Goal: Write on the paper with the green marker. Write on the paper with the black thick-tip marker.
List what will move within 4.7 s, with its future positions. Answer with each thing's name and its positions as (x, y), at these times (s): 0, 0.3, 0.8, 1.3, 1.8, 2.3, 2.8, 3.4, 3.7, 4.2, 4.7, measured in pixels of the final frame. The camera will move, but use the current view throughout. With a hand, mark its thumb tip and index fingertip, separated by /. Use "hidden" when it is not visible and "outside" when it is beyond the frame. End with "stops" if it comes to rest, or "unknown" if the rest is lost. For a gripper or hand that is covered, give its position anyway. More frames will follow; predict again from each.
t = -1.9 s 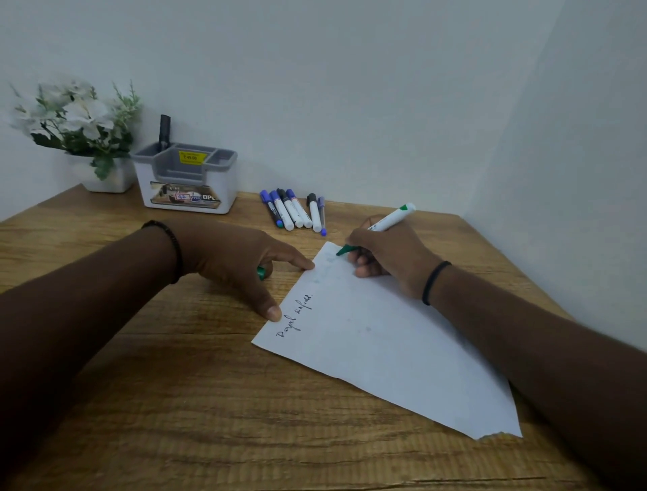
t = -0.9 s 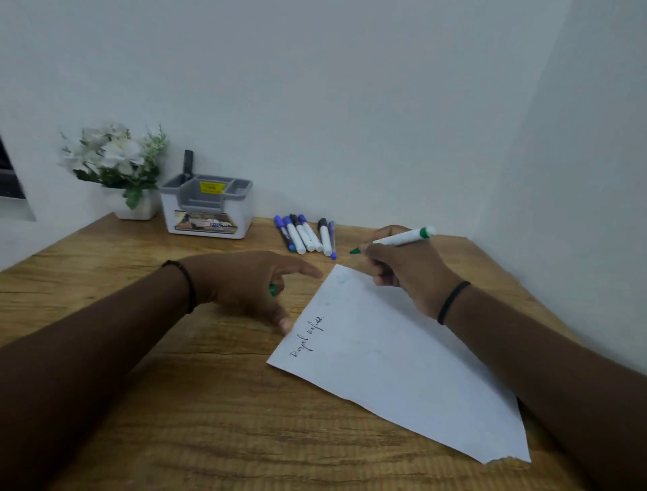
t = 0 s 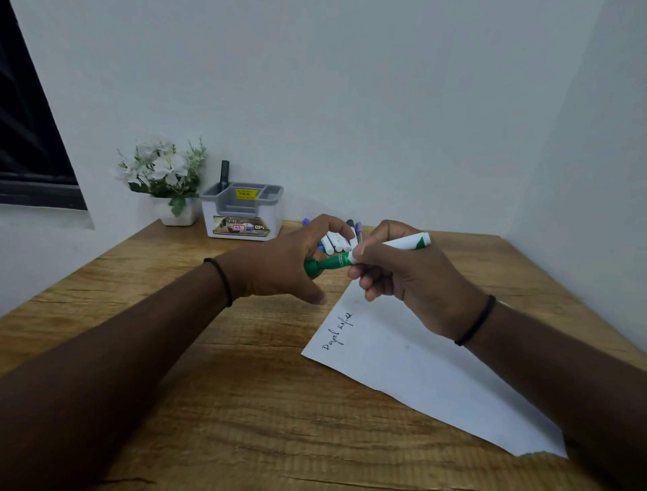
green marker with white barrel: (374, 253) (367, 252) (370, 234) (285, 244) (228, 145) (216, 184) stops
green marker cap: (312, 267) (311, 262) (325, 251) (268, 203) (238, 114) (218, 172) stops
black thick-tip marker with white barrel: (352, 232) (352, 232) (352, 232) (352, 232) (352, 232) (352, 232) (352, 232) (352, 232) (352, 232) (349, 231) (331, 254)
left hand: (327, 299)/(353, 239) (324, 189)/(358, 212) (337, 192)/(342, 247) (240, 138)/(268, 157) (198, 217)/(196, 231) (204, 221)/(207, 227) (208, 219)/(208, 227) (305, 241)/(299, 247) (300, 243)/(294, 246) (298, 243)/(293, 244) (321, 220)/(319, 238)
right hand: (353, 253)/(362, 258) (349, 246)/(358, 257) (345, 236)/(353, 242) (278, 243)/(283, 235) (232, 141)/(244, 105) (211, 167)/(220, 164) (257, 149)/(256, 154) (361, 225)/(370, 230) (360, 226)/(371, 230) (347, 223)/(359, 225) (328, 251)/(336, 260)

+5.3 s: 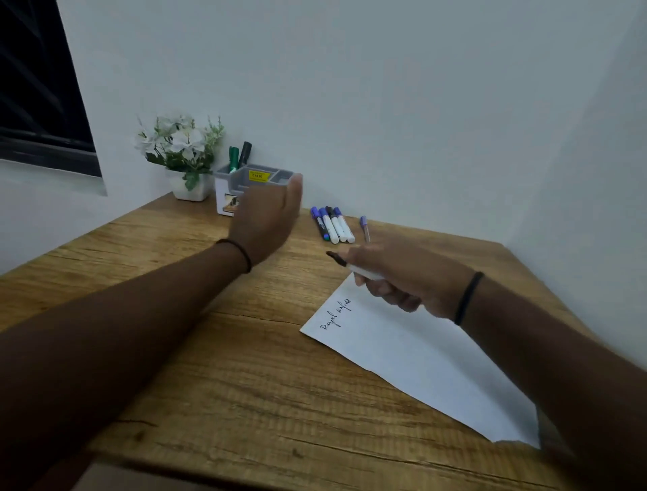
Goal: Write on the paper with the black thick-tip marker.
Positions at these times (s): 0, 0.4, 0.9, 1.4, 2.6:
black thick-tip marker with white barrel: (362, 269) (378, 239) (414, 286) (390, 292) (402, 292)
left hand: (302, 179)/(298, 217) (352, 235)/(326, 265) (327, 318)/(322, 293) (326, 318)/(320, 293) unknown
right hand: (343, 247)/(360, 274) (401, 258)/(365, 260) (385, 261)/(356, 302) (346, 318)/(355, 324) (355, 315)/(367, 321)

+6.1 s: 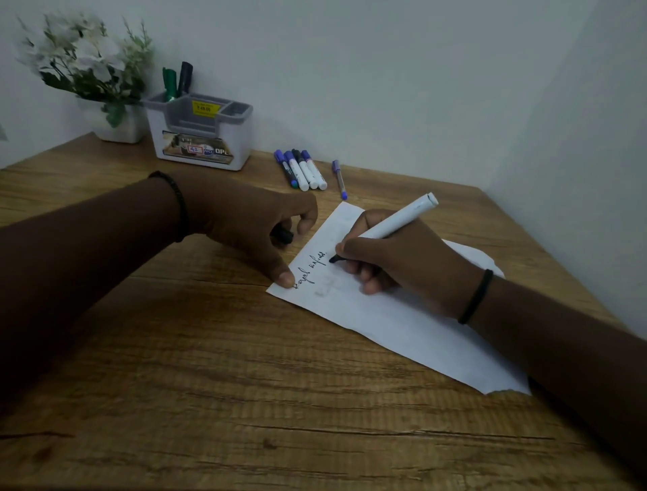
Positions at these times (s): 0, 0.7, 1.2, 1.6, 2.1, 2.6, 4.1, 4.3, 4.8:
black thick-tip marker with white barrel: (387, 227) (400, 221) (392, 220) (398, 216) (403, 210) (405, 175) (374, 171) (307, 195) (240, 16)
black marker cap: hidden hidden (280, 239) (281, 236) (281, 239) (292, 190) (306, 165) (272, 141) outside
right hand: (336, 248)/(346, 254) (349, 246)/(364, 250) (342, 243)/(352, 246) (347, 243)/(354, 240) (355, 241)/(368, 242) (366, 195)/(366, 192) (351, 176)/(345, 176) (301, 193)/(296, 190) (252, 45)/outside

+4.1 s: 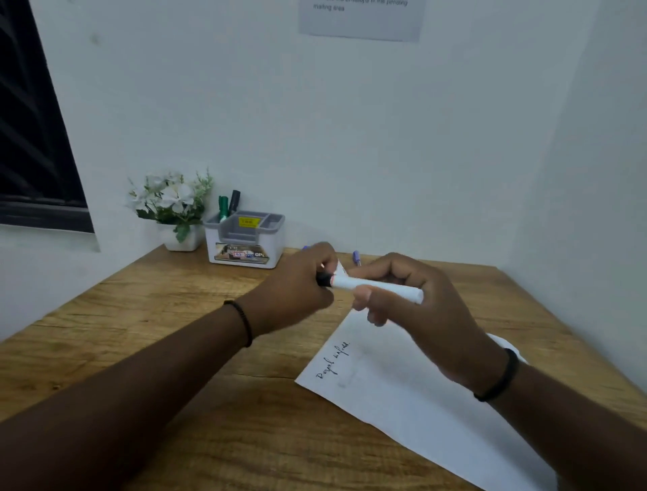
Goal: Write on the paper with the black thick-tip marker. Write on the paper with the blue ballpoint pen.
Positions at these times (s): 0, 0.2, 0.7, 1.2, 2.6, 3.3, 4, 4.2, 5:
black thick-tip marker with white barrel: (372, 289) (326, 305) (281, 174) (273, 211) (276, 216) stops
black marker cap: (323, 278) (300, 267) (290, 146) (275, 199) stops
blue ballpoint pen: (357, 260) (357, 260) (357, 260) hidden (351, 286) (364, 296) (418, 353) (424, 352) (422, 349)
blue pen cap: (356, 257) (356, 257) (356, 257) hidden hidden (345, 276) hidden hidden hidden
left hand: (321, 295)/(327, 279) (304, 267)/(305, 247) (304, 295)/(295, 298) (315, 292)/(309, 285) (334, 277)/(345, 262) (331, 276)/(329, 283) (351, 308)/(339, 311) (351, 310)/(338, 309) (346, 312)/(335, 308)
right hand: (357, 290)/(353, 286) (321, 298)/(317, 294) (284, 180)/(295, 149) (274, 205)/(277, 196) (358, 288)/(362, 287) (360, 288)/(390, 303) (373, 325)/(354, 366) (365, 359)/(357, 376) (366, 386)/(372, 393)

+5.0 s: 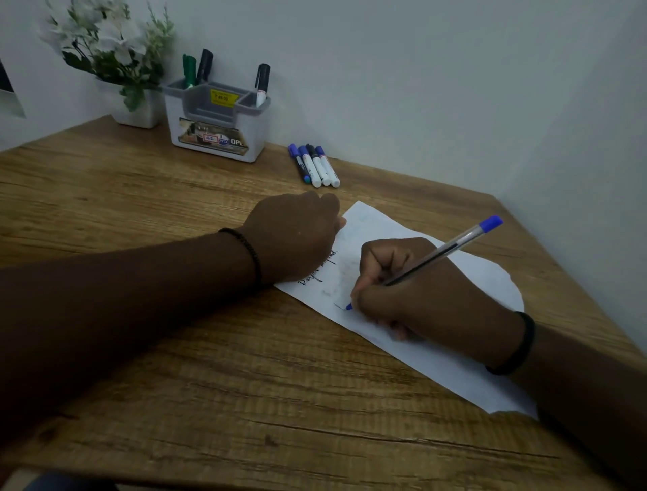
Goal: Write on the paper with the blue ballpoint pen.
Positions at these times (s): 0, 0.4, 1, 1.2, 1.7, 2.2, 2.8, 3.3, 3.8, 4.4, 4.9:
blue ballpoint pen: (427, 262) (424, 265) (429, 262) (428, 260) (428, 259) (428, 254) (431, 253) (436, 252) (434, 253) (436, 251) (438, 249)
right hand: (356, 295)/(363, 302) (355, 294)/(361, 304) (360, 289)/(363, 298) (361, 287)/(367, 296) (361, 285)/(363, 295) (361, 276)/(364, 286) (364, 274)/(367, 283) (366, 273)/(370, 283) (368, 273)/(372, 284) (367, 270)/(372, 281) (372, 267)/(377, 278)

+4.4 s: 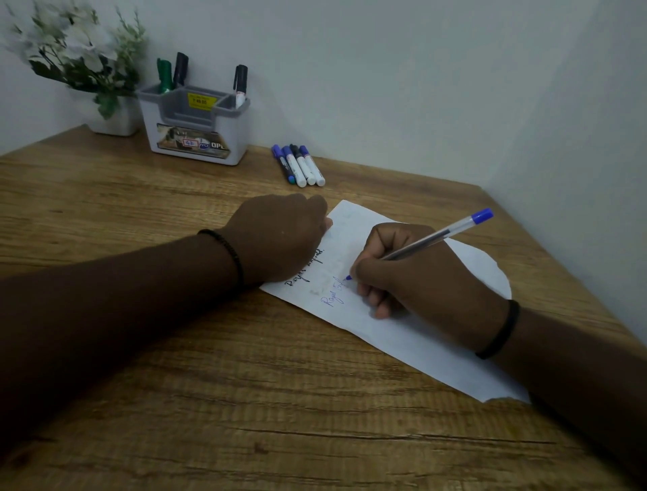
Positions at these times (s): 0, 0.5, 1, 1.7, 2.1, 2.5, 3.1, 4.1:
blue ballpoint pen: (421, 244) (423, 242) (432, 237) (451, 207) (430, 216) (418, 212) (290, 141) (229, 47)
blue pen cap: hidden hidden hidden (346, 202) (352, 206) (358, 205) (241, 82) (233, 3)
left hand: (327, 219)/(313, 220) (330, 221)/(316, 221) (334, 213)/(317, 220) (336, 200)/(343, 225) (343, 197)/(348, 228) (347, 194)/(338, 224) (268, 86)/(278, 95) (200, 102)/(221, 142)
right hand: (354, 267)/(359, 278) (358, 265)/(364, 275) (363, 251)/(363, 252) (413, 208)/(395, 209) (390, 213)/(378, 217) (370, 205)/(365, 216) (307, 171)/(307, 179) (244, 76)/outside

